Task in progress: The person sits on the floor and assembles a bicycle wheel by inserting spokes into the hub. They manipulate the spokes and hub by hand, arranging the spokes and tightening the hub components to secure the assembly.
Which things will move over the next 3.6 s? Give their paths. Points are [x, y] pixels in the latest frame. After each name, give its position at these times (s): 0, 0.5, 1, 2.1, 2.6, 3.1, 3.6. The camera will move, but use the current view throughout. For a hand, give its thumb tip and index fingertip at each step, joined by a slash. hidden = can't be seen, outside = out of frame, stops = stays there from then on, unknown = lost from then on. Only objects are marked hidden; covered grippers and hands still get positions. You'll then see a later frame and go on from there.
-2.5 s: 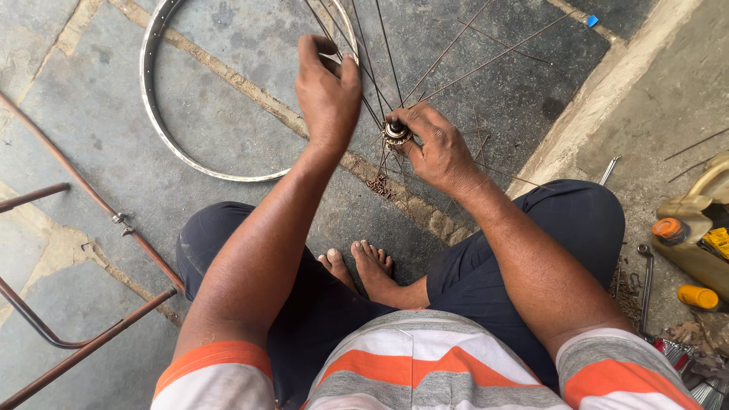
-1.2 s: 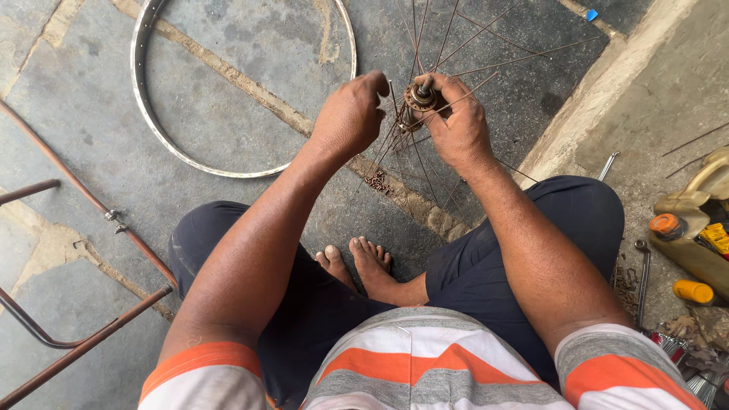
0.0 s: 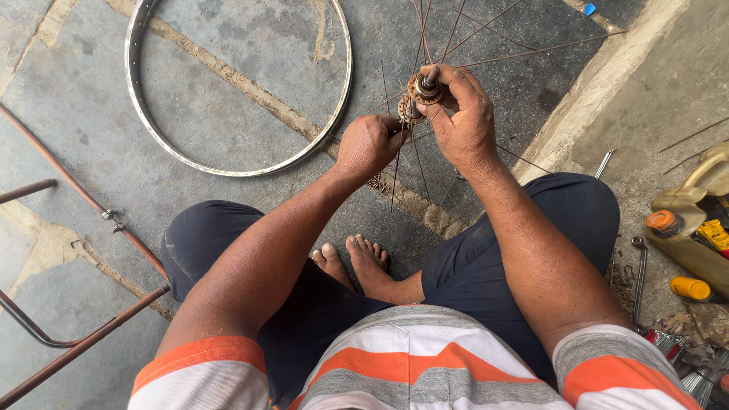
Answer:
metal bicycle wheel hub: [420, 93] [424, 89] [433, 85] [419, 106] [415, 110] [406, 112] [409, 106]
left hand: [407, 136]/[404, 133] [430, 148]/[411, 133] [385, 113]/[381, 120] [398, 113]/[397, 107] [404, 107]/[395, 101] [401, 86]/[393, 85] [403, 75]/[399, 74]
right hand: [418, 98]/[425, 70] [418, 94]/[427, 65] [431, 90]/[435, 61] [419, 110]/[415, 86] [413, 119]/[411, 91] [408, 122]/[407, 89] [401, 121]/[406, 92]

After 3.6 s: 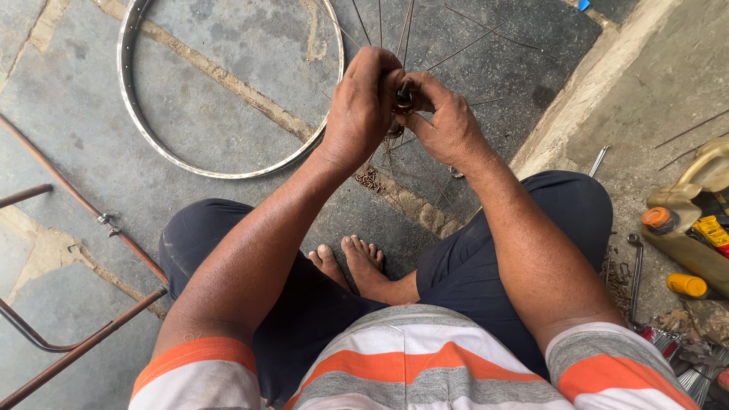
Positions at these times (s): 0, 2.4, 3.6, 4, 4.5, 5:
metal bicycle wheel hub: [403, 102] [403, 99] [416, 88] [417, 88] [409, 92] [406, 98]
left hand: [397, 71]/[393, 69] outside/[282, 11] [395, 96]/[391, 95] [397, 94]/[392, 74] [396, 80]/[389, 79] outside
right hand: [396, 117]/[400, 88] [400, 107]/[399, 79] [412, 92]/[416, 65] [412, 93]/[417, 65] [405, 99]/[409, 70] [406, 104]/[409, 75]

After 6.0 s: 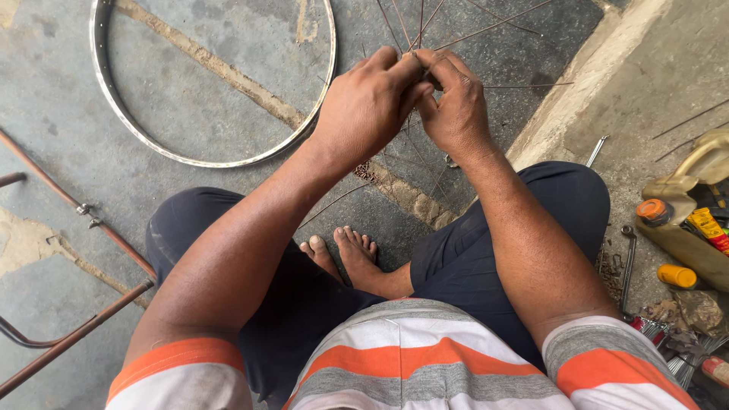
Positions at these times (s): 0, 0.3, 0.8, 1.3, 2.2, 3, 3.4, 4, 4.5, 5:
metal bicycle wheel hub: [419, 82] [414, 75] [419, 71] [419, 73] [416, 77] [405, 100] [401, 101] [411, 89] [408, 93] [412, 100]
left hand: [425, 87]/[408, 76] [379, 81]/[369, 70] [401, 87]/[395, 84] [403, 78]/[401, 69] [384, 114]/[383, 104] [393, 70]/[395, 40] [393, 65]/[390, 49] [377, 86]/[375, 83] [384, 101]/[383, 97] [397, 110]/[401, 99]
right hand: [413, 84]/[417, 53] [411, 79]/[418, 49] [412, 76]/[423, 46] [409, 78]/[419, 50] [417, 81]/[415, 52] [409, 99]/[404, 77] [406, 101]/[399, 76] [415, 87]/[413, 62] [415, 90]/[410, 69] [423, 71]/[418, 57]

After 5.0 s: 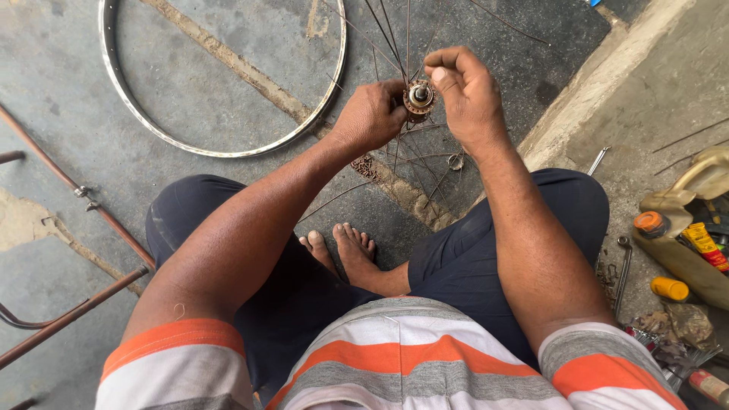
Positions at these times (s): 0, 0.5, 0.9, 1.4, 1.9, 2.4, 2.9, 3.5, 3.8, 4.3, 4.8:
metal bicycle wheel hub: [418, 98] [423, 102] [429, 88] [433, 82] [440, 74] [432, 77] [427, 85] [409, 109] [404, 121] [417, 90] [435, 74]
left hand: [403, 108]/[407, 96] [406, 114]/[402, 107] [397, 125]/[391, 112] [413, 117]/[402, 111] [404, 124]/[406, 113] [389, 126]/[384, 125] [394, 97]/[388, 98] [377, 14]/[376, 20] [443, 42]/[445, 32] [388, 71]/[380, 60] [408, 98]/[398, 98]
right hand: [431, 69]/[426, 55] [415, 119]/[416, 80] [423, 106]/[433, 41] [423, 100]/[445, 28] [430, 88]/[450, 24] [426, 90]/[450, 26] [421, 98]/[434, 34] [403, 125]/[408, 53] [397, 129]/[404, 72] [409, 106]/[425, 36] [418, 81]/[462, 26]

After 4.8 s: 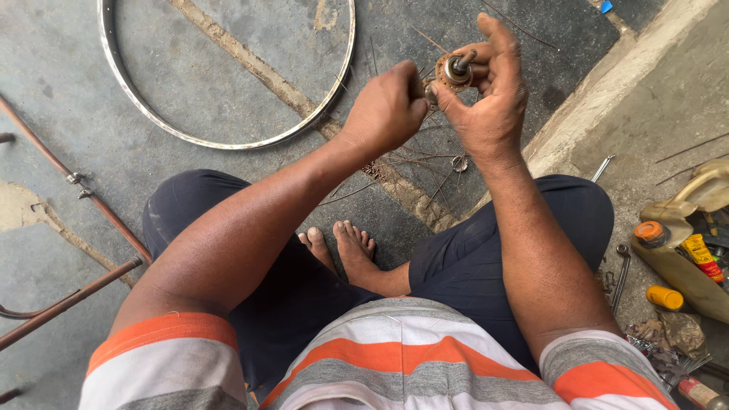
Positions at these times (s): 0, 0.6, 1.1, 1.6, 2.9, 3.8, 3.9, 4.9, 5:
metal bicycle wheel hub: [450, 76] [417, 79] [409, 97] [403, 93] [393, 70] [387, 80] [394, 94] [414, 65] [432, 101]
small bunch of rusty spokes: hidden hidden hidden hidden [475, 82] [504, 75] [521, 63] hidden hidden
left hand: [420, 99]/[410, 98] [379, 24]/[411, 60] [399, 55]/[408, 58] [390, 57]/[397, 79] [395, 93]/[389, 79] [394, 98]/[394, 74] [399, 112]/[400, 85] [422, 72]/[411, 43] [427, 106]/[436, 74]
right hand: [433, 83]/[482, 30] [409, 111]/[444, 51] [445, 82]/[450, 50] [425, 109]/[430, 66] [456, 84]/[453, 75] [460, 81]/[456, 76] [470, 75]/[462, 74] [449, 76]/[402, 116] [473, 67]/[408, 100]

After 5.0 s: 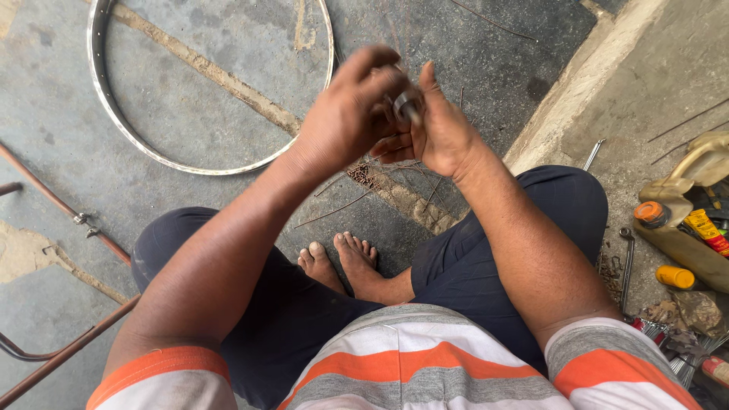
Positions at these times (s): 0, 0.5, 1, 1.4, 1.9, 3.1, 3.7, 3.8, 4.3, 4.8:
metal bicycle wheel hub: [402, 106] [419, 115] [386, 111] [407, 93] [405, 84] [401, 102] [376, 64] [378, 61] [380, 93] [380, 100]
bunch of rusty spokes: hidden [422, 35] [365, 51] [415, 39] hidden hidden hidden hidden hidden hidden
left hand: [397, 111]/[400, 79] [386, 95]/[369, 107] [383, 57]/[358, 17] [415, 52]/[393, 5] [372, 89]/[390, 23] [405, 115]/[403, 89] [373, 65]/[383, 49] [367, 53]/[380, 48] [372, 63]/[378, 82] [372, 64]/[388, 99]
right hand: [436, 69]/[380, 106] [419, 73]/[401, 72] [365, 129]/[389, 75] [377, 110]/[396, 63] [388, 99]/[409, 53] [419, 91]/[417, 79] [399, 103]/[398, 79] [391, 105]/[393, 94] [413, 77]/[397, 61] [404, 107]/[388, 76]

